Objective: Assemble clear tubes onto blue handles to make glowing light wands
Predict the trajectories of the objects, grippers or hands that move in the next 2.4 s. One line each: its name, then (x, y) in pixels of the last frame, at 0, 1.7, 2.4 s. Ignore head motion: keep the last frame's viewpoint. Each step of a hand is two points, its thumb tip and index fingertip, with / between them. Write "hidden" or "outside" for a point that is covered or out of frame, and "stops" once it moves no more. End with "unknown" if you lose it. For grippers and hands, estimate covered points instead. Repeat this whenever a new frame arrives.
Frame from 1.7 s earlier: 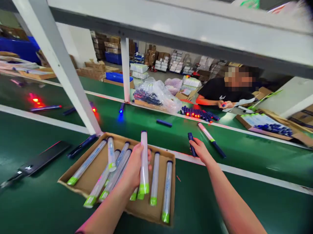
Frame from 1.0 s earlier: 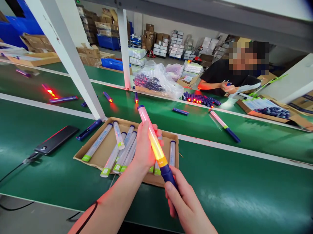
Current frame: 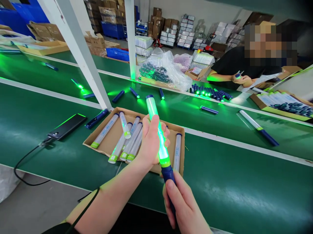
clear tube with green collar: (157, 131) (184, 129) (197, 102)
blue wand handle: (171, 189) (196, 159) (205, 118)
left hand: (159, 109)/(158, 120) (188, 123)/(177, 113) (153, 140)/(154, 130)
right hand: (168, 177)/(160, 179) (190, 131)/(194, 130) (164, 101)/(166, 101)

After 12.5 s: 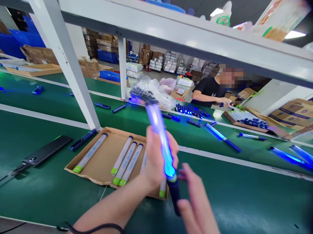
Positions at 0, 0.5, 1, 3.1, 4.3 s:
clear tube with green collar: (161, 140) (160, 136) (159, 134) (195, 125) hidden
blue wand handle: (175, 195) (175, 167) (175, 152) (210, 135) hidden
clear tube with green collar: hidden hidden hidden (119, 138) (145, 145)
blue wand handle: hidden hidden hidden (161, 125) (165, 204)
left hand: (165, 136)/(172, 138) (170, 148)/(175, 152) (151, 143)/(149, 135) (123, 130)/(123, 134) (142, 124)/(142, 135)

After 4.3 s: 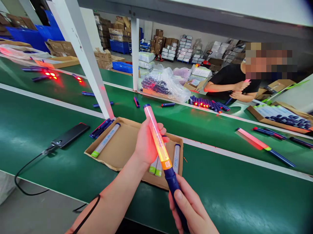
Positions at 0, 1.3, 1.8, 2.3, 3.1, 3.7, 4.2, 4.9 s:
clear tube with green collar: (157, 136) (168, 138) (173, 141) (176, 143) (276, 135) stops
blue wand handle: (177, 198) (185, 200) hidden hidden (299, 153) stops
blue wand handle: hidden hidden hidden hidden (167, 107) (138, 116) (106, 127) (106, 127)
clear tube with green collar: hidden hidden (136, 147) (136, 147) (136, 147) (136, 147) (142, 141) (167, 137)
blue wand handle: hidden hidden hidden hidden hidden (188, 127) (207, 151) (209, 186)
left hand: (155, 114)/(155, 126) (171, 118)/(170, 127) unknown
right hand: (176, 188)/(169, 178) (183, 188)/(173, 179) unknown

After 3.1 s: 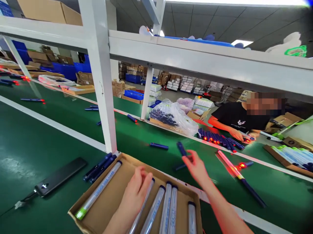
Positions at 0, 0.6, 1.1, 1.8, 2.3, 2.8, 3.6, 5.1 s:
blue wand handle: (183, 153) (143, 159) (101, 166) stops
clear tube with green collar: (143, 205) (143, 205) (151, 196) (189, 210) (198, 225) (182, 212) (197, 227) outside
blue wand handle: hidden (209, 177) outside hidden hidden outside outside outside
right hand: (181, 158)/(182, 155) (194, 165)/(196, 164) (251, 229)/(239, 230) outside outside outside outside outside

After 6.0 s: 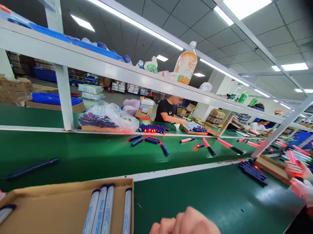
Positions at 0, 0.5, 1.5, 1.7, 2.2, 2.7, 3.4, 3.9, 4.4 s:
clear tube with green collar: (91, 211) (85, 215) (67, 224) (79, 210) (90, 214) (87, 214) (153, 208) (134, 187) (124, 176)
blue wand handle: hidden hidden (102, 160) (113, 214) outside outside hidden hidden (139, 205)

